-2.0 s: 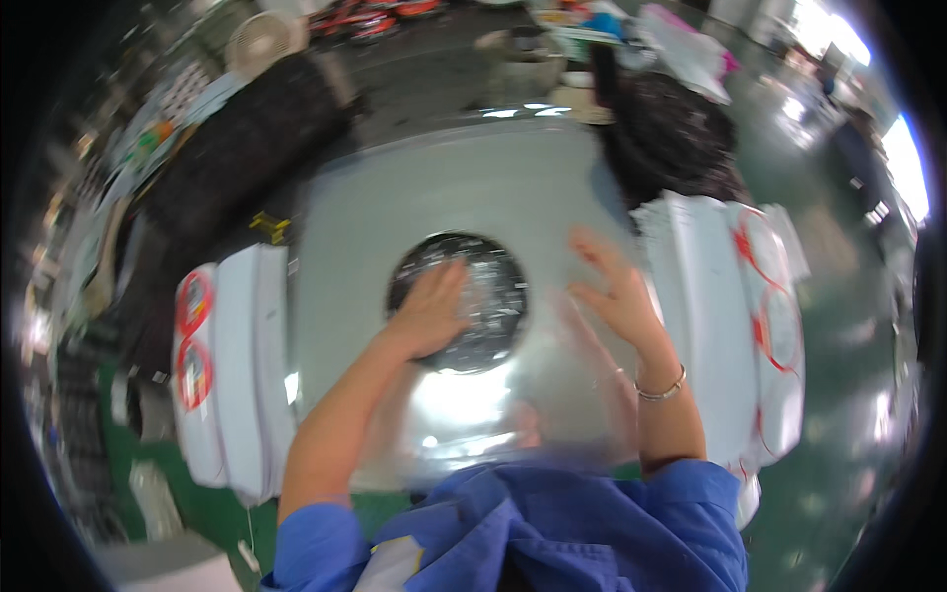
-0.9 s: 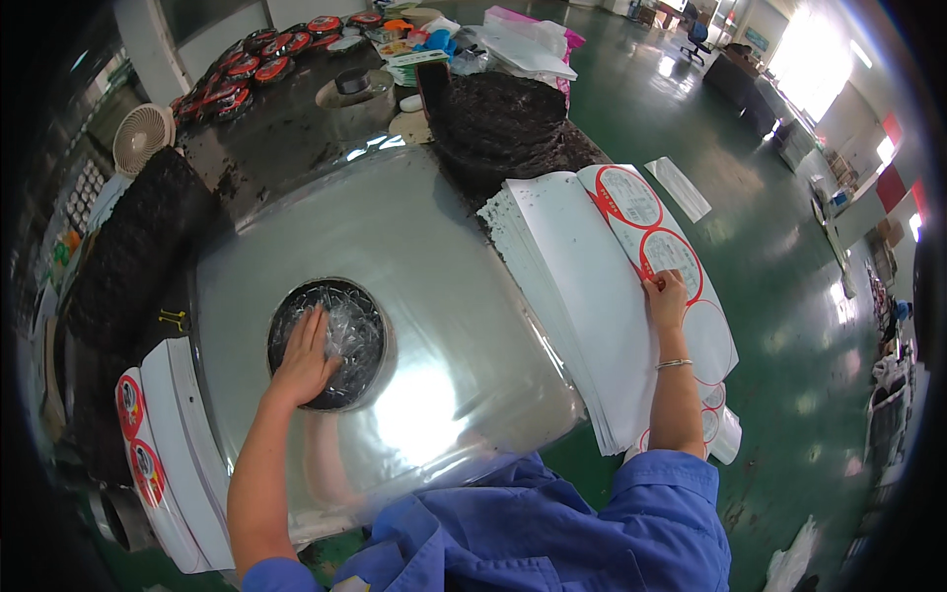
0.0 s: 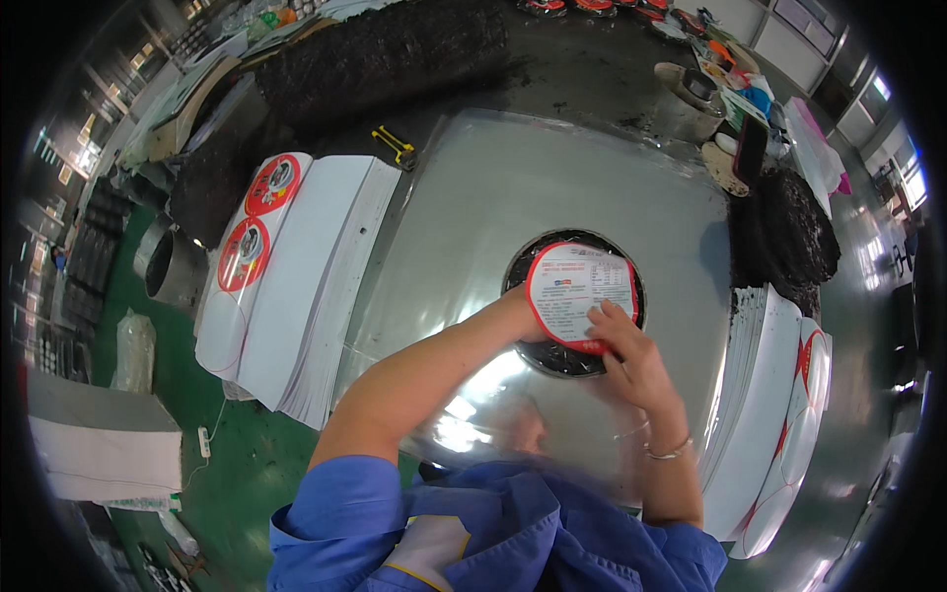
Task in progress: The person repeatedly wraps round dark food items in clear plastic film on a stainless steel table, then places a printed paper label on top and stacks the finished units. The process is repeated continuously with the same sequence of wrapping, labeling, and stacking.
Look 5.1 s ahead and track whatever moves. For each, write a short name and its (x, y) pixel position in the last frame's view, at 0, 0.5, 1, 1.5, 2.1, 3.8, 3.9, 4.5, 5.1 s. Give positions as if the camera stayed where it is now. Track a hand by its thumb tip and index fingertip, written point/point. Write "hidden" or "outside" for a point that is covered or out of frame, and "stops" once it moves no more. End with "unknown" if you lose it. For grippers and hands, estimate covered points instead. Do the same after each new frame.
metal ring mold: (573, 303) (573, 303) (573, 303) (573, 303) (573, 303) (573, 303) (573, 303) (573, 303) (579, 337)
round dark seaweed cake: (573, 303) (573, 303) (622, 340) (648, 386) (644, 382) (609, 286) (618, 288) (561, 157) hidden
round red printed label: (243, 255) (243, 255) (243, 255) (238, 254) (247, 251) (460, 217) (519, 238) (565, 158) hidden
left hand: (593, 328)/(610, 293) (516, 255)/(519, 240) (528, 267)/(535, 240) (284, 253)/(273, 241) (269, 263)/(264, 255) (445, 314)/(445, 273) (491, 332)/(504, 301) (492, 188)/(511, 158) (448, 433)/(447, 421)
right hand: (605, 355)/(595, 328) (531, 335)/(526, 286) (709, 333)/(689, 295) (694, 378)/(689, 356) (700, 372)/(690, 352) (685, 303)/(682, 270) (686, 302)/(685, 269) (684, 354)/(691, 320) (606, 407)/(635, 390)

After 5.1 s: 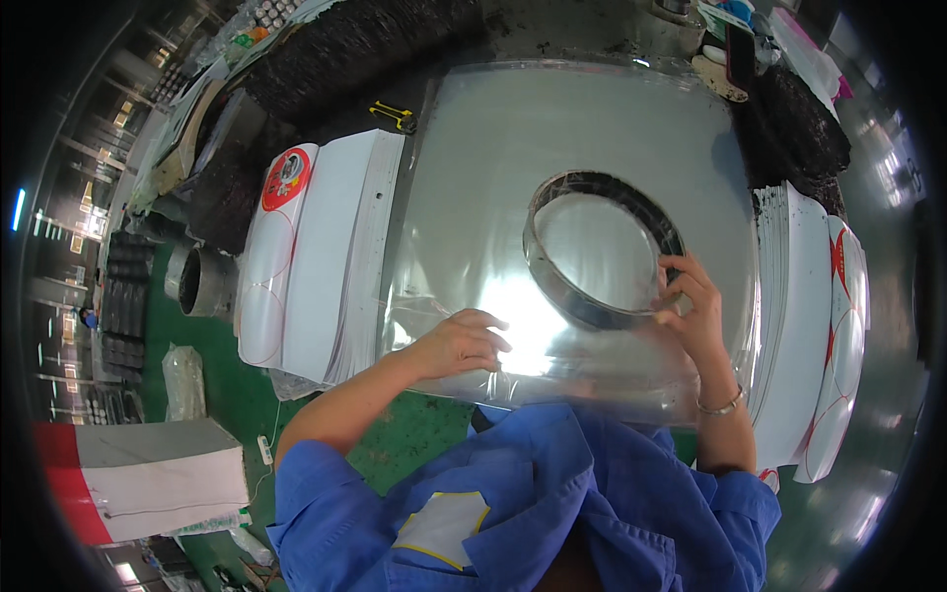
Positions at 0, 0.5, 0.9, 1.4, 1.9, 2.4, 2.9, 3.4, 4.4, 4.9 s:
metal ring mold: (604, 250) (631, 231) (703, 300) (601, 210) (607, 203) stops
clear plastic film sheet: (570, 237) (572, 239) (569, 238) (586, 234) (594, 228) (581, 222) (581, 222) (581, 222) (588, 212) (603, 179)
round dark seaweed cake: hidden hidden (804, 126) (804, 126) (805, 122) (809, 120) (607, 174) (601, 198) (608, 207) (608, 207)
left hand: (492, 374)/(490, 362) (494, 358)/(491, 351) (502, 352)/(497, 352) (508, 345)/(504, 334) (482, 378)/(488, 369) (496, 339)/(502, 333) (581, 226)/(575, 170) (582, 257)/(588, 179) (622, 330)/(632, 269) (599, 245)/(598, 212)
right hand: (644, 319)/(672, 299) (651, 301)/(676, 286) (708, 364)/(729, 360) (656, 274)/(678, 240) (798, 140)/(807, 130) (821, 133)/(822, 126) (641, 256)/(641, 185) (616, 250)/(614, 174) (650, 312)/(684, 253) (632, 242)/(640, 223)

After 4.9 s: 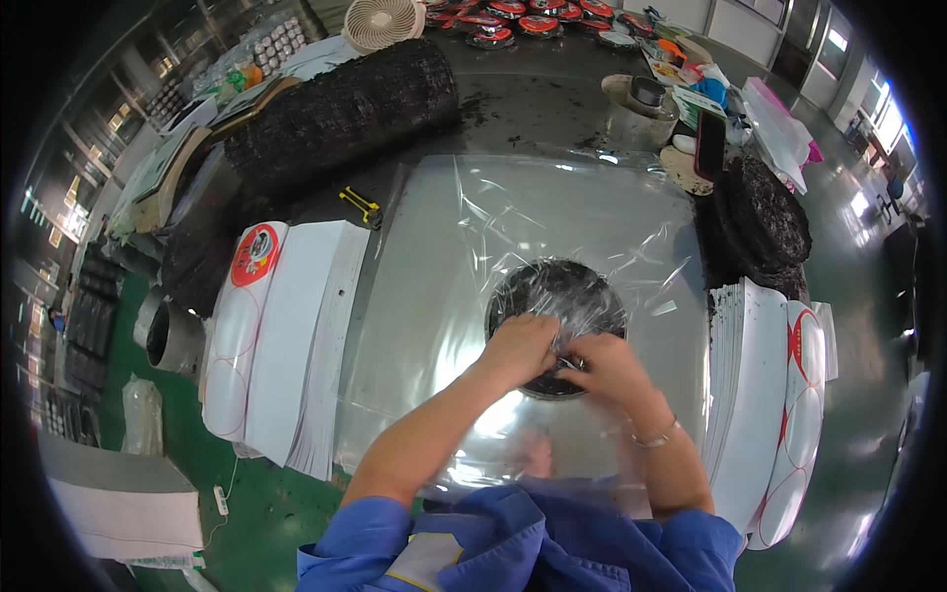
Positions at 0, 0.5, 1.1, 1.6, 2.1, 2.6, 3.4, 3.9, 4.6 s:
clear plastic film sheet: (559, 289) (548, 281) (560, 325) (557, 327) (557, 327) (557, 327) hidden hidden (642, 344)
round dark seaweed cake: (556, 329) (556, 329) (556, 329) (556, 329) (556, 329) (556, 329) (556, 329) (556, 329) (640, 344)
round white label with red rim: (806, 345) (806, 345) (806, 345) (806, 345) (807, 355) (810, 354) (552, 324) (552, 328) hidden
left hand: (549, 356)/(551, 324) (511, 292)/(519, 277) (542, 324)/(557, 294) (536, 326)/(551, 290) (527, 327)/(546, 291) (541, 325)/(558, 290) (542, 288)/(561, 282) (503, 296)/(504, 277) (429, 290)/(428, 268)
right hand: (582, 355)/(591, 335) (559, 363)/(574, 344) (545, 342)/(555, 309) (650, 319)/(672, 275) (782, 359)/(791, 356) (795, 351)/(796, 353) (571, 339)/(574, 286) (576, 373)/(568, 335) (701, 368)/(692, 340)

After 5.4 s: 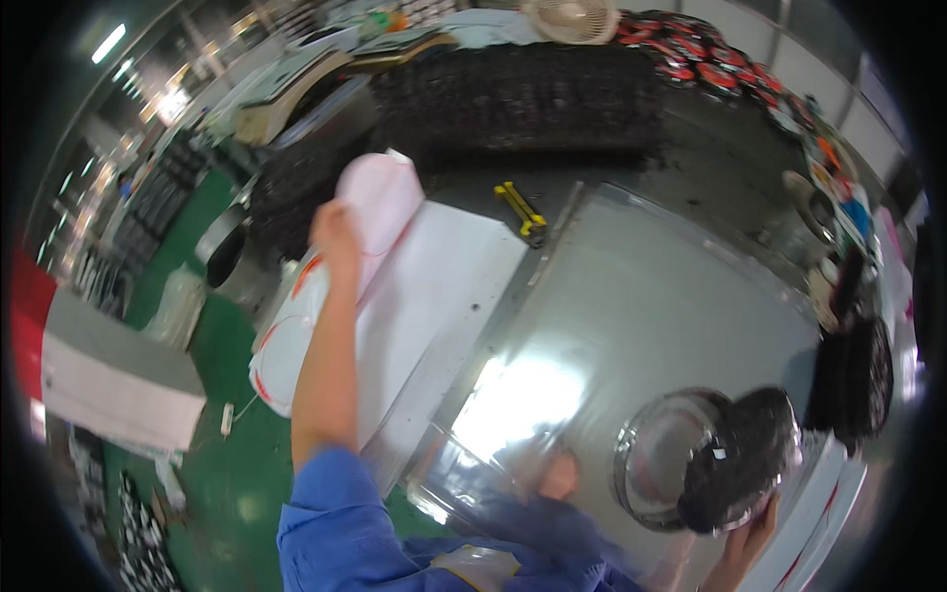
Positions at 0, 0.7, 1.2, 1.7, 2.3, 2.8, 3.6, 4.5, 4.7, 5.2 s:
metal ring mold: (679, 459) (679, 459) (679, 459) (683, 457) (707, 514) (610, 529) (696, 407) stops
round dark seaweed cake: (740, 460) (733, 438) (646, 466) hidden hidden hidden hidden hidden hidden hidden
round red printed label: (373, 198) (731, 463) (670, 485) hidden hidden hidden hidden hidden hidden hidden
clear plastic film sheet: hidden hidden hidden (649, 432) (630, 421) (631, 430) (632, 388) stops
round dark seaweed cake: hidden hidden hidden hidden hidden hidden (872, 394) (702, 399) (698, 379) (724, 406)
round dark seaweed cake: hidden hidden hidden hidden hidden hidden (864, 370) (699, 374) (751, 332) (870, 386)
left hand: (331, 219)/(334, 214) (667, 454)/(710, 413) (679, 417)/(697, 368) (524, 517)/(535, 506) (518, 521)/(515, 513) (626, 454)/(623, 456) (525, 507)/(539, 501) (667, 428)/(662, 375) (649, 412)/(648, 368) (661, 414)/(671, 363)
right hand: (769, 502)/(769, 479) (764, 495)/(778, 460) (772, 485)/(775, 461) (675, 513)/(706, 495) (685, 568)/(710, 550) (615, 572)/(652, 548) (860, 391)/(870, 381) (712, 444)/(715, 425) (784, 420)/(793, 405) (838, 429)/(870, 393)

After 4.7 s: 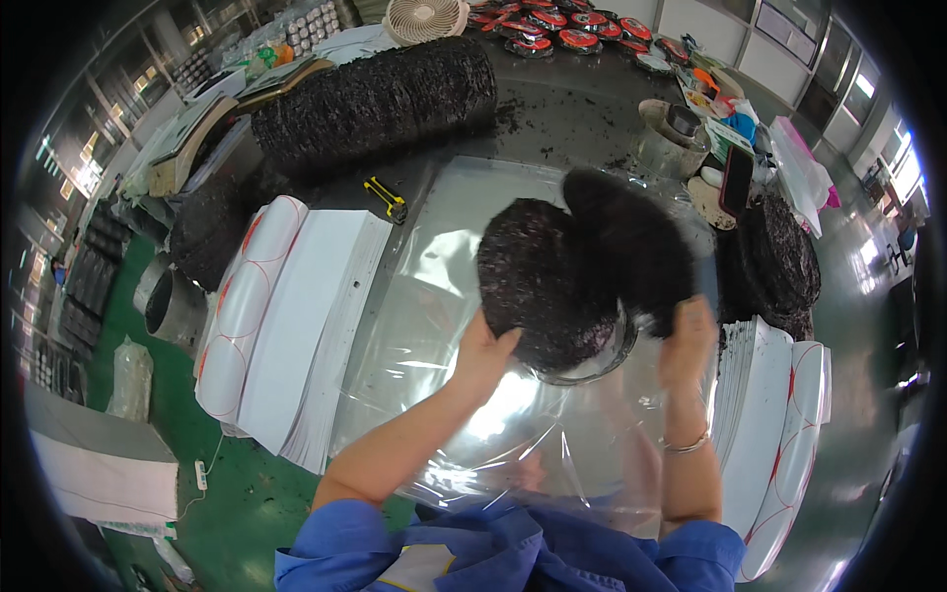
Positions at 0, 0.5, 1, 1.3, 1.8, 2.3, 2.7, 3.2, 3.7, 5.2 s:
clear plastic film sheet: (533, 337) (533, 337) (533, 337) (533, 337) (533, 337) (542, 330) (546, 331) (546, 331) (534, 323) (562, 339)
round dark seaweed cake: (547, 286) (584, 305) (578, 313) (568, 317) (565, 319) (570, 320) (574, 321) (567, 333) stops
round dark seaweed cake: (630, 249) (784, 263) stops
left hand: (520, 332)/(510, 295) (532, 330)/(532, 286) (552, 360)/(555, 278) (546, 363)/(547, 284) (552, 372)/(559, 315) unknown
right hand: (680, 312)/(688, 298) (751, 306)/(775, 261) (597, 368)/(604, 286) (587, 368)/(591, 291) (556, 286)/(556, 277) (694, 268)/(705, 252) (571, 290)/(575, 283) (706, 436)/(696, 406) (567, 355)/(593, 322) (580, 346)/(583, 313)

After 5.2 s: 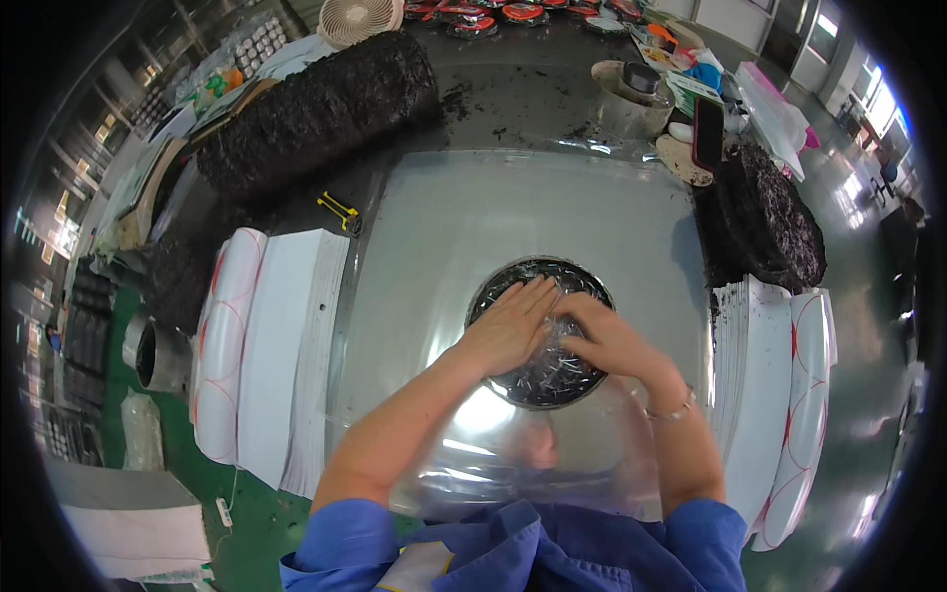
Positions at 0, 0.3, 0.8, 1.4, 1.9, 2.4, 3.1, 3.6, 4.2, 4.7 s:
clear plastic film sheet: (540, 332) (536, 328) (545, 329) (545, 329) (545, 329) (545, 329) hidden hidden (631, 335) (634, 345)
round dark seaweed cake: (540, 333) (540, 333) (540, 333) (540, 333) (540, 333) (540, 333) (540, 333) (540, 333) (630, 337) (632, 349)
round white label with red rim: hidden hidden hidden (788, 510) (788, 501) (787, 501) (539, 341) (534, 331) hidden hidden
white label backing sheet: (249, 351) (249, 351) (249, 351) (249, 351) (249, 351) (249, 351) (249, 351) (249, 351) (249, 351) (233, 369)
left hand: (547, 327)/(555, 285) (541, 322)/(549, 286) (518, 328)/(546, 293) (507, 314)/(535, 282) (500, 307)/(530, 277) (500, 303)/(530, 275) (554, 324)/(566, 296) (482, 298)/(481, 274) (509, 319)/(524, 293) (315, 395)/(325, 367)
right hand: (557, 339)/(558, 302) (544, 350)/(557, 316) (811, 404)/(816, 396) (709, 500)/(731, 471) (755, 509)/(764, 504) (783, 517)/(784, 514) (583, 376)/(566, 357) (518, 357)/(519, 302) (701, 343)/(675, 312) (694, 384)/(686, 357)

